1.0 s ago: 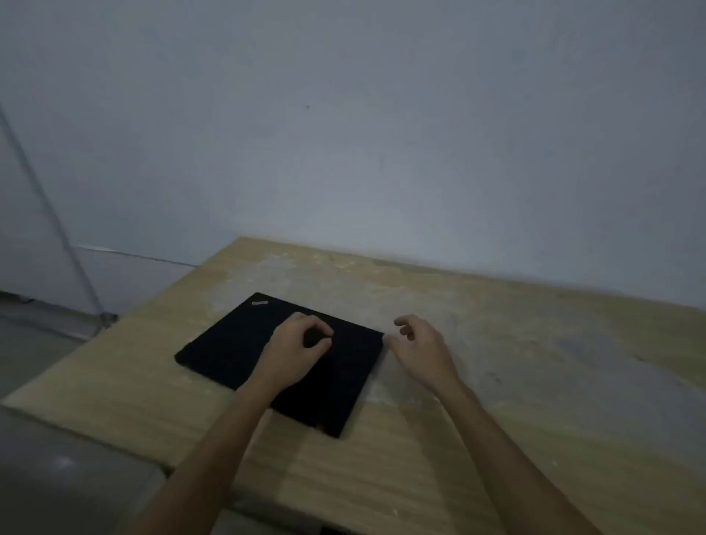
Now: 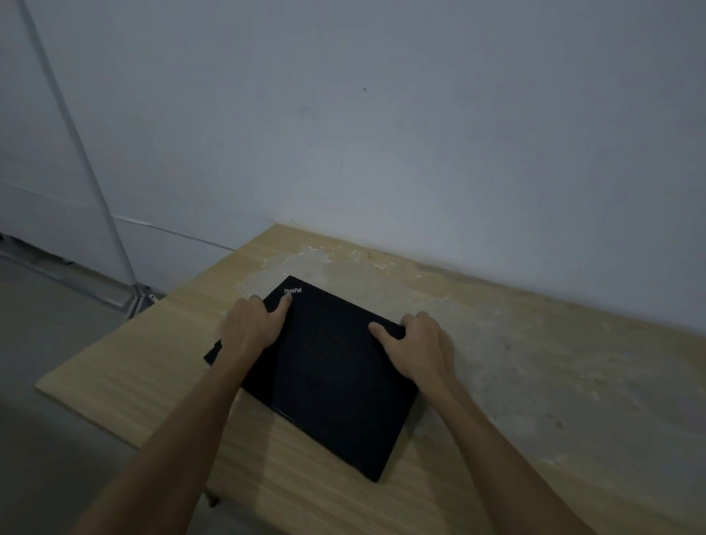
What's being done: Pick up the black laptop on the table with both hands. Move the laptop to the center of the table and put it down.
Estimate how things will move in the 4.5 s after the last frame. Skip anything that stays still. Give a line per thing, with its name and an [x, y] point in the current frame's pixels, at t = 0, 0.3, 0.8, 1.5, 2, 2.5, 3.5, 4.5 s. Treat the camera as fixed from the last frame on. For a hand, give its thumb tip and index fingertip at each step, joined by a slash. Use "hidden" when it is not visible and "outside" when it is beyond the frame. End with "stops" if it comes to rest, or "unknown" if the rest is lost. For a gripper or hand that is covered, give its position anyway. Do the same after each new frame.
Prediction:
black ThinkPad laptop: [322, 370] [334, 373] [415, 355] [499, 291] [512, 269] [517, 263] [536, 312] [505, 327]
left hand: [289, 293]/[260, 319] [301, 262]/[273, 296] [417, 207]/[370, 237] [438, 237]/[426, 261] [427, 253]/[407, 253] [438, 242]/[421, 248] [467, 259]/[450, 263] [442, 287]/[427, 305]
right hand: [373, 321]/[401, 343] [369, 301]/[391, 335] [439, 231]/[425, 269] [605, 227]/[551, 247] [619, 268]/[560, 263] [605, 284]/[558, 278] [611, 290]/[605, 309] [563, 322]/[568, 343]

